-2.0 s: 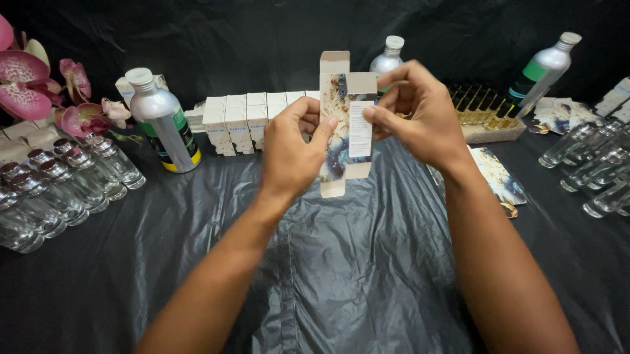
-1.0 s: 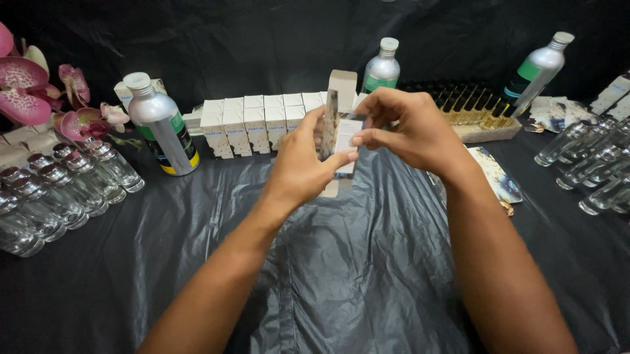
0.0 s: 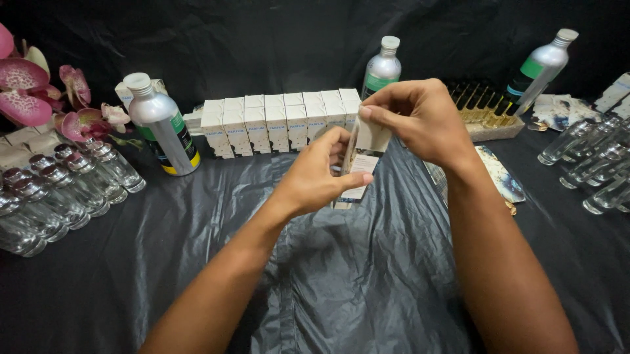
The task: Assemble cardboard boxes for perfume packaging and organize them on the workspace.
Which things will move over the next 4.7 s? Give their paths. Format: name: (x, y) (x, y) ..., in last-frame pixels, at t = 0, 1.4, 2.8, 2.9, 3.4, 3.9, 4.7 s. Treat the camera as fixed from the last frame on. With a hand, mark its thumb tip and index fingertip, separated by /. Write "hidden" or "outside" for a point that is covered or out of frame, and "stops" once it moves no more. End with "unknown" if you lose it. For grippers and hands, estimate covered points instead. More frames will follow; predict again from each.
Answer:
patterned cardboard perfume box: (360, 162) (359, 159) (351, 150) (344, 142) (347, 158) (356, 172) (358, 176)
left hand: (370, 177)/(361, 146) (366, 174)/(352, 144) (359, 164)/(346, 134) (357, 152)/(338, 123) (346, 144)/(319, 88) (365, 192)/(358, 159) (370, 182)/(359, 150)
right hand: (359, 114)/(360, 108) (369, 111)/(354, 101) (368, 106)/(362, 83) (363, 134)/(357, 93) (362, 164)/(356, 136) (381, 84)/(366, 98) (359, 123)/(356, 115)

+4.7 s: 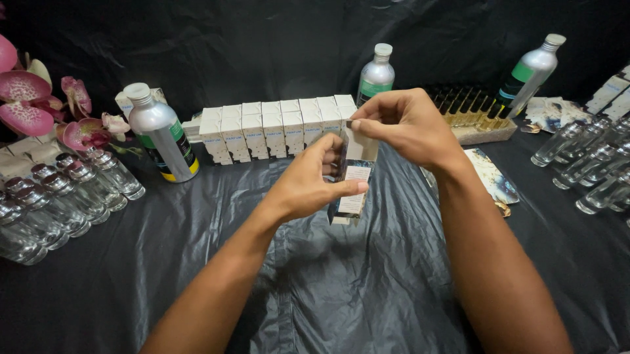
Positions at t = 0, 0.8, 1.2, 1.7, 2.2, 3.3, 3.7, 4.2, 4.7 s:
patterned cardboard perfume box: (353, 179) (353, 178) (355, 179) (355, 179) (353, 177) (344, 159) (346, 168) stops
left hand: (365, 185)/(354, 154) (364, 186)/(353, 153) (367, 189)/(354, 154) (368, 189)/(355, 154) (364, 186)/(351, 154) (357, 160)/(345, 121) (358, 162)/(342, 128) (354, 162)/(327, 126) (358, 168)/(345, 122)
right hand: (353, 127)/(350, 120) (359, 126)/(352, 118) (350, 128)/(349, 123) (350, 128)/(347, 123) (363, 130)/(350, 106) (367, 125)/(359, 116) (356, 113)/(350, 107) (354, 126)/(350, 119) (358, 132)/(355, 126)

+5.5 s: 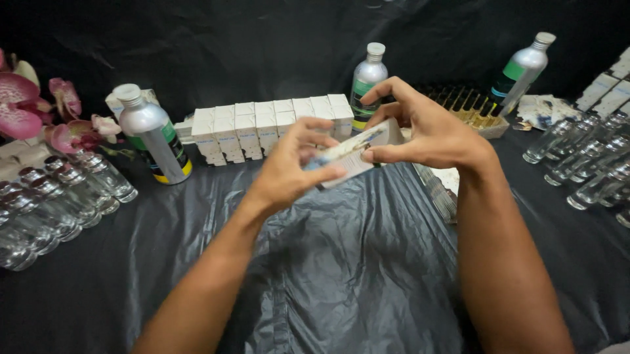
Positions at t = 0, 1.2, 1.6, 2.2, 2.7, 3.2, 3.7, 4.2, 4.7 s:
patterned cardboard perfume box: (352, 157) (414, 147) (415, 148) (388, 160) (348, 187) (342, 192) (346, 183) (344, 188) (343, 191)
small perfume vial with black cap: hidden (477, 118) (479, 118) (405, 115) hidden hidden hidden hidden hidden
left hand: (345, 173)/(330, 127) (422, 156)/(407, 137) (422, 157)/(409, 139) (394, 172)/(383, 148) (358, 196)/(346, 166) (356, 197)/(343, 169) (352, 195)/(329, 155) (353, 192)/(344, 166) (350, 187)/(340, 170)
right hand: (369, 159)/(363, 104) (484, 113)/(482, 106) (489, 111)/(488, 107) (424, 104)/(418, 95) (354, 170)/(353, 163) (347, 177)/(341, 152) (365, 154)/(373, 150) (358, 178)/(351, 169) (349, 169)/(346, 163)

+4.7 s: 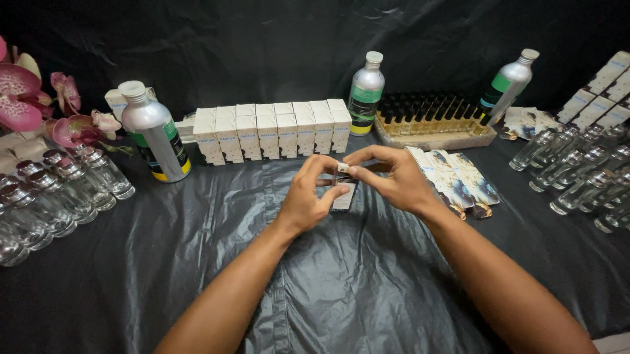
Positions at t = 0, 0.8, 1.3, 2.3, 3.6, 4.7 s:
patterned cardboard perfume box: (343, 191) (342, 185) (308, 176) (213, 159) stops
left hand: (349, 187)/(339, 170) (360, 199)/(340, 168) (315, 178)/(313, 143) (211, 161)/(209, 137) (225, 159)/(208, 131) (219, 158)/(208, 130)
right hand: (349, 169)/(346, 163) (343, 186)/(351, 169) (316, 173)/(322, 160) (244, 151)/(217, 126) (243, 153)/(217, 128) (241, 156)/(217, 127)

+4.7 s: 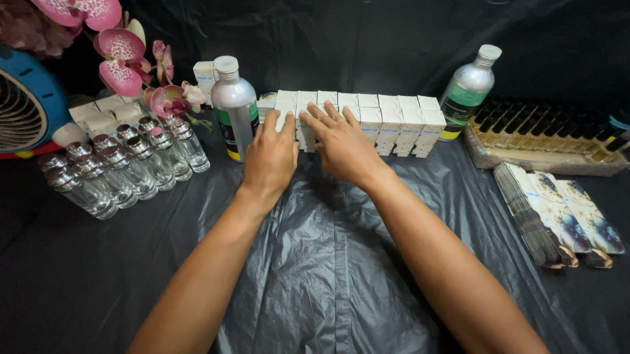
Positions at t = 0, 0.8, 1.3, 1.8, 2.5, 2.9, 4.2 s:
patterned cardboard perfume box: (587, 216) (587, 216) (580, 224) (580, 222) (590, 160) (459, 141) (429, 138)
left hand: (296, 145)/(290, 114) (356, 136)/(360, 127) (584, 198)/(586, 186) (573, 222)/(573, 219) outside/(574, 145) (485, 174)/(456, 131) (430, 143)/(419, 130)
right hand: (319, 147)/(300, 113) (365, 136)/(361, 135) (579, 193)/(586, 184) (585, 223)/(596, 218) (605, 198)/(624, 161) (476, 194)/(473, 125) (450, 130)/(457, 126)

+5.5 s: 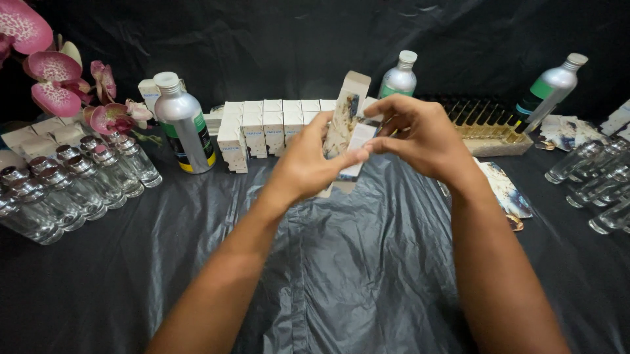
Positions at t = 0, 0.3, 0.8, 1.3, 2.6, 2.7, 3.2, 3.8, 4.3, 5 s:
patterned cardboard perfume box: (349, 135) (349, 140) (364, 163) (369, 170) (368, 172) (368, 172) (368, 173) (366, 164) (354, 150) (367, 168)
left hand: (366, 153)/(341, 118) (362, 161)/(349, 130) (373, 189)/(364, 151) (382, 189)/(369, 159) (381, 190)/(373, 157) (381, 189)/(372, 157) (380, 190)/(371, 158) (382, 179)/(371, 148) (364, 133)/(286, 71) (374, 194)/(366, 161)
right hand: (367, 147)/(369, 109) (358, 145)/(366, 105) (384, 105)/(383, 107) (381, 128)/(373, 118) (372, 127)/(367, 121) (376, 128)/(369, 121) (370, 127)/(367, 121) (378, 124)/(372, 100) (369, 170)/(367, 122) (397, 94)/(385, 111)

